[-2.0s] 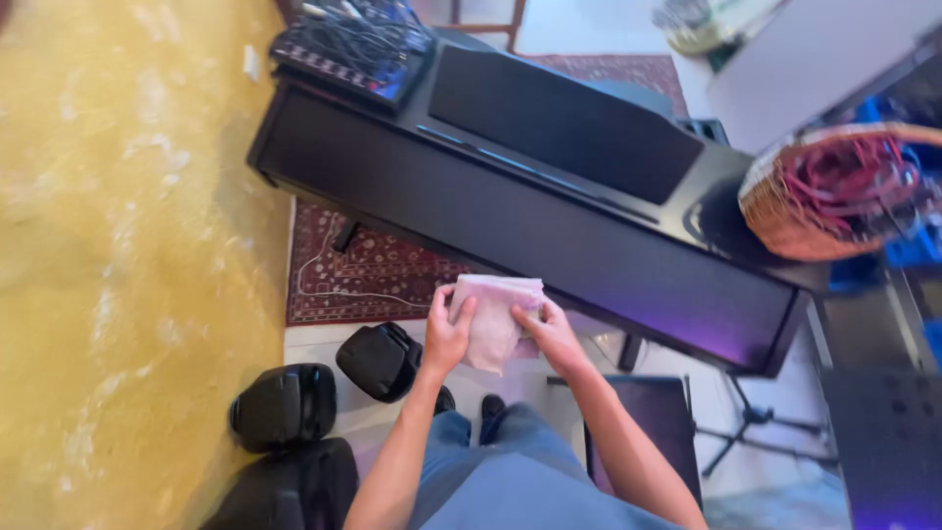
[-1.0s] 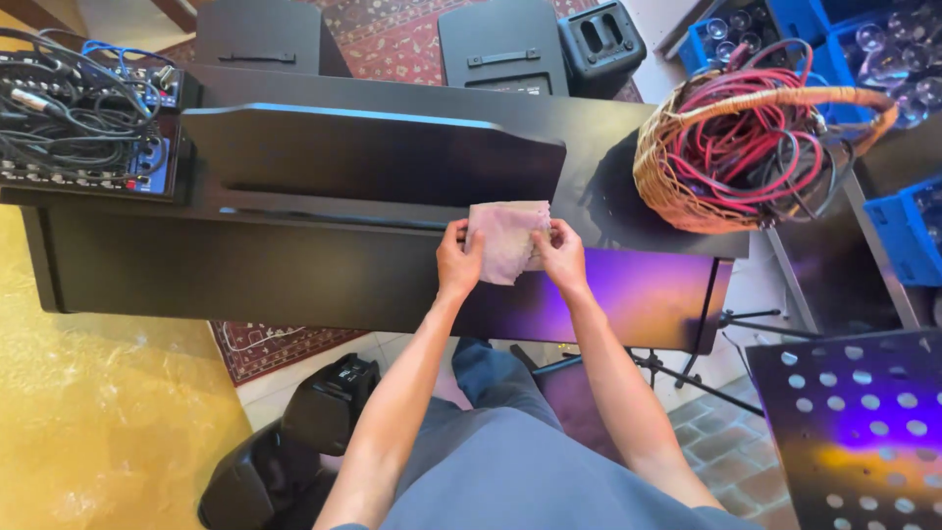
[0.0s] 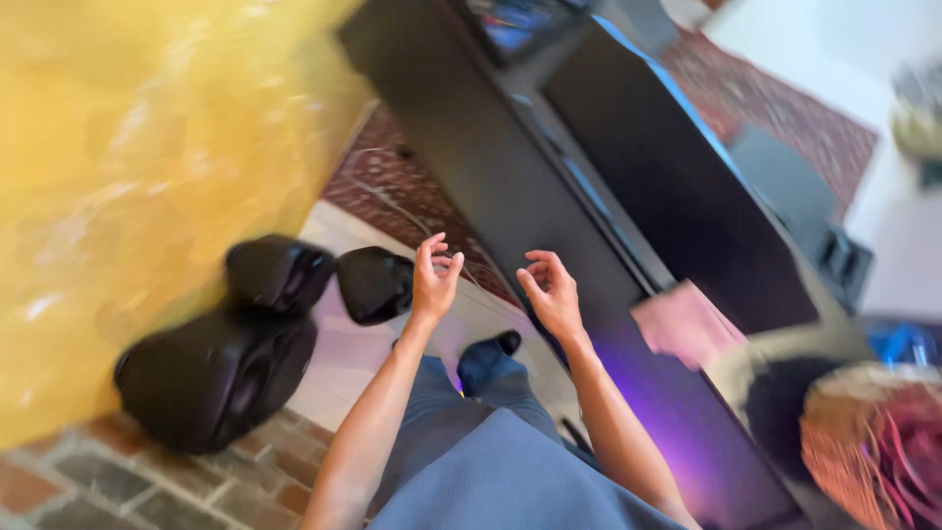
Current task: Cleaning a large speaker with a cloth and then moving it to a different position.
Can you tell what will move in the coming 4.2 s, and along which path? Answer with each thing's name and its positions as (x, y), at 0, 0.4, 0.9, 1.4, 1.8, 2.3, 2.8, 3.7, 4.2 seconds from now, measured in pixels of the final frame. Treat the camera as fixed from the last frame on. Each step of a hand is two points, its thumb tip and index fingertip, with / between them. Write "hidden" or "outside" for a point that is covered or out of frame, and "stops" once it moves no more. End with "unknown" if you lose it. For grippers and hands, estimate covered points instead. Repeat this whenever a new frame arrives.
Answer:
small black speaker: (374, 284) (374, 284) (374, 284) (374, 284) (380, 339) (384, 329) (348, 364) (178, 513) outside
left hand: (461, 256)/(444, 234) (305, 331)/(281, 320) (241, 370)/(216, 362) (318, 361)/(306, 356) (353, 337)/(334, 338) (372, 334)/(372, 339) (341, 370)/(340, 377) outside outside
right hand: (520, 272)/(527, 257) (365, 312)/(367, 295) (300, 330)/(300, 312) (358, 340)/(361, 327) (390, 330)/(402, 305) (396, 327)/(418, 304) (359, 353)/(373, 319) (136, 522)/(134, 449) outside

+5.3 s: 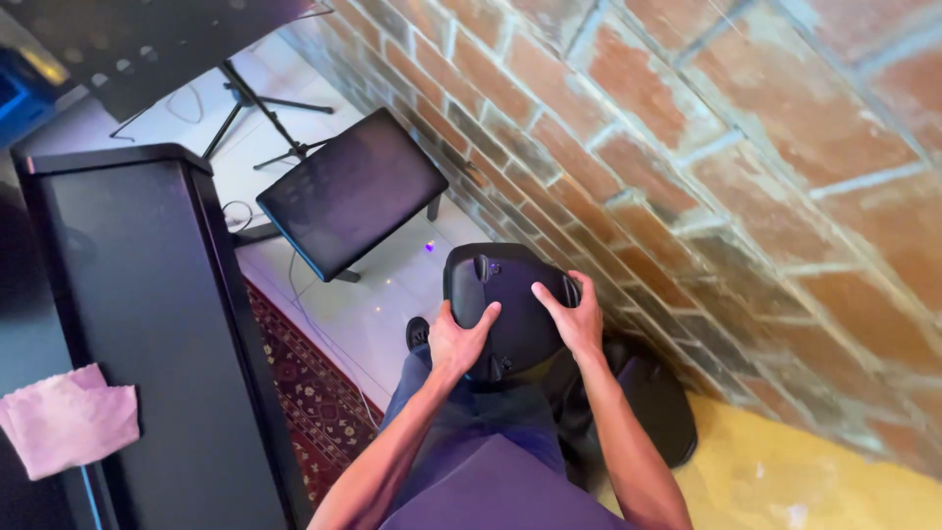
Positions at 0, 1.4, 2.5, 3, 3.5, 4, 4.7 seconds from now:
small black speaker: (508, 309) (402, 268) (379, 242) (466, 262) stops
left hand: (498, 309)/(459, 310) (401, 285)/(394, 300) (376, 257)/(370, 269) (373, 285)/(359, 306) (373, 375)/(342, 398) outside outside
right hand: (538, 290)/(572, 275) (405, 258)/(386, 213) (372, 233)/(350, 188) (369, 264)/(346, 224) (384, 337)/(353, 293) (408, 507)/(351, 461) outside

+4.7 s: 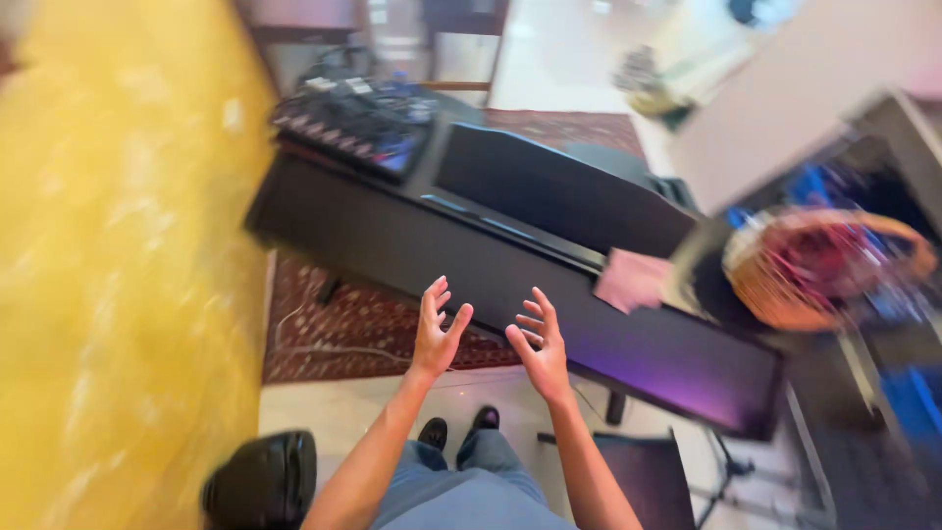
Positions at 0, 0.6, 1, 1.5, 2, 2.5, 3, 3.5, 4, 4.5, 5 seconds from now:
small black speaker: (262, 480) (262, 480) (262, 480) (262, 480) (262, 480) (262, 480) (262, 480) (262, 480) (256, 516) (253, 506) (248, 507)
left hand: (467, 309)/(443, 280) (236, 477)/(194, 486) outside outside outside outside outside outside outside (236, 527)/outside outside
right hand: (508, 332)/(536, 291) (271, 447)/(248, 391) outside outside outside outside outside (205, 529)/(185, 510) (234, 519)/(224, 491) (239, 503)/(224, 475) (234, 495)/(225, 473)

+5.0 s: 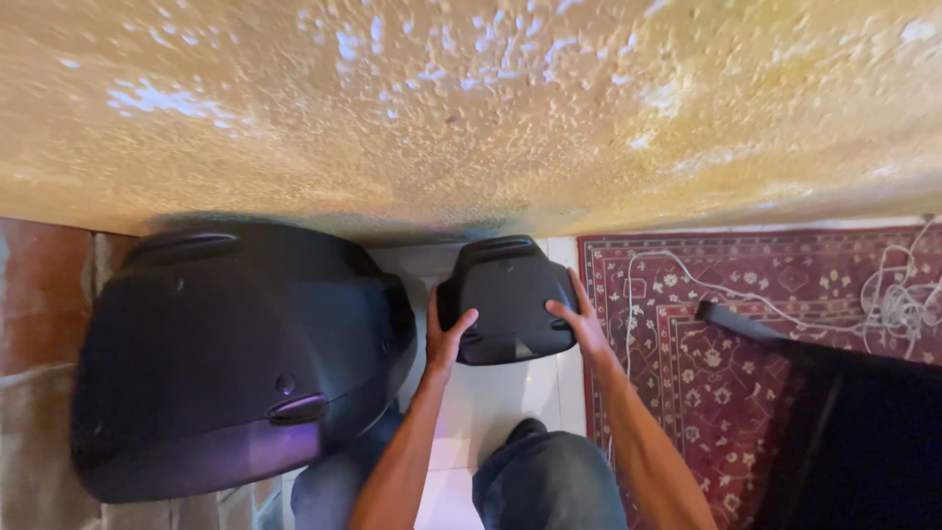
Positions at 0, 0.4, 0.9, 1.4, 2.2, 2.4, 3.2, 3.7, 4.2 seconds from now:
small black speaker: (508, 300) (518, 312) (607, 397) (655, 431) (711, 436) stops
left hand: (472, 310)/(435, 284) (489, 334)/(447, 300) (563, 392)/(537, 335) (602, 418)/(591, 356) (639, 440)/(630, 366) (696, 485)/(685, 393) outside outside outside
right hand: (547, 302)/(569, 267) (556, 330)/(580, 295) (622, 429)/(655, 405) (622, 468)/(662, 461) (651, 478)/(692, 475) (717, 527)/(757, 520) outside outside outside

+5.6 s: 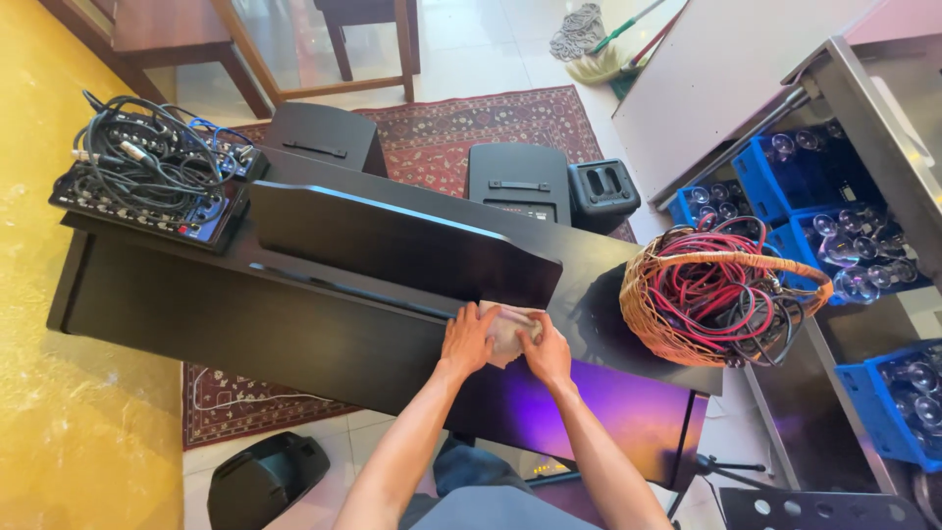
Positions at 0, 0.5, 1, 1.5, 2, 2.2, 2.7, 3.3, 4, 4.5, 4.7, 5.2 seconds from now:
pink cloth: (506, 330) (512, 331) (506, 337) (381, 344) (270, 467) (270, 504) (248, 529) (302, 482) (312, 479) (315, 480) (313, 478) (323, 477)
left hand: (492, 338)/(495, 304) (502, 324)/(493, 307) (498, 321)/(482, 316) (288, 378)/(274, 381) outside outside outside outside outside outside outside outside
right hand: (518, 330)/(531, 317) (536, 306)/(542, 306) (537, 314)/(542, 314) (337, 336)/(344, 333) outside outside outside outside outside outside outside outside

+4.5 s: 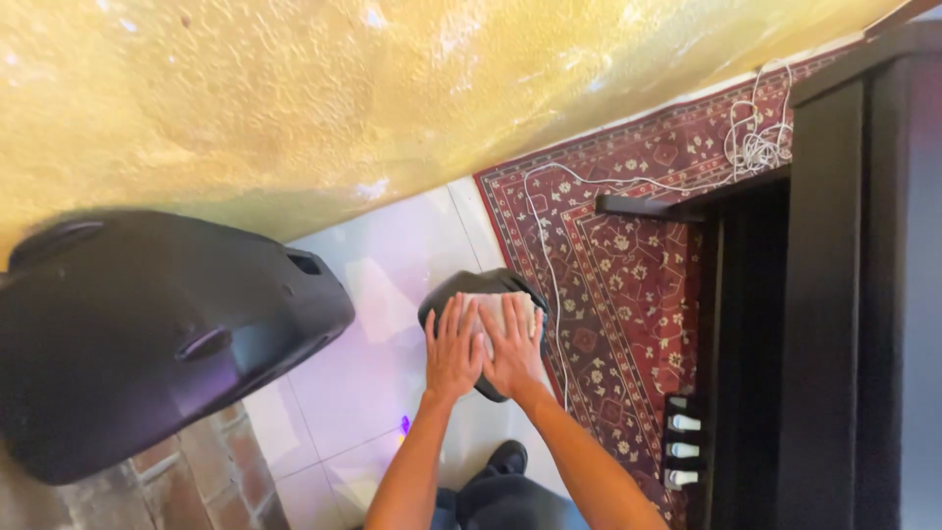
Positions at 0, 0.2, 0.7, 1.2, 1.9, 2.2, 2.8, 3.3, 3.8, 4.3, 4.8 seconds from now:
pink cloth: (490, 321) (495, 312) (499, 320) (473, 287) (483, 274) (529, 290) (534, 302) (493, 285) (530, 352) (541, 331) (516, 269)
left hand: (480, 336)/(472, 301) (481, 330)/(475, 295) (485, 333)/(474, 298) (479, 318)/(450, 285) (491, 344)/(481, 281) (503, 344)/(529, 282) (501, 352)/(489, 272) (478, 353)/(460, 277) (496, 372)/(521, 302) (504, 330)/(483, 274) (486, 317)/(438, 274)
right hand: (480, 341)/(484, 304) (480, 338)/(484, 300) (484, 342)/(488, 305) (456, 316)/(453, 280) (468, 293)/(470, 265) (519, 312)/(526, 281) (512, 309)/(521, 280) (460, 305)/(461, 279) (502, 358)/(522, 335) (526, 334)/(550, 312) (500, 283)/(505, 250)

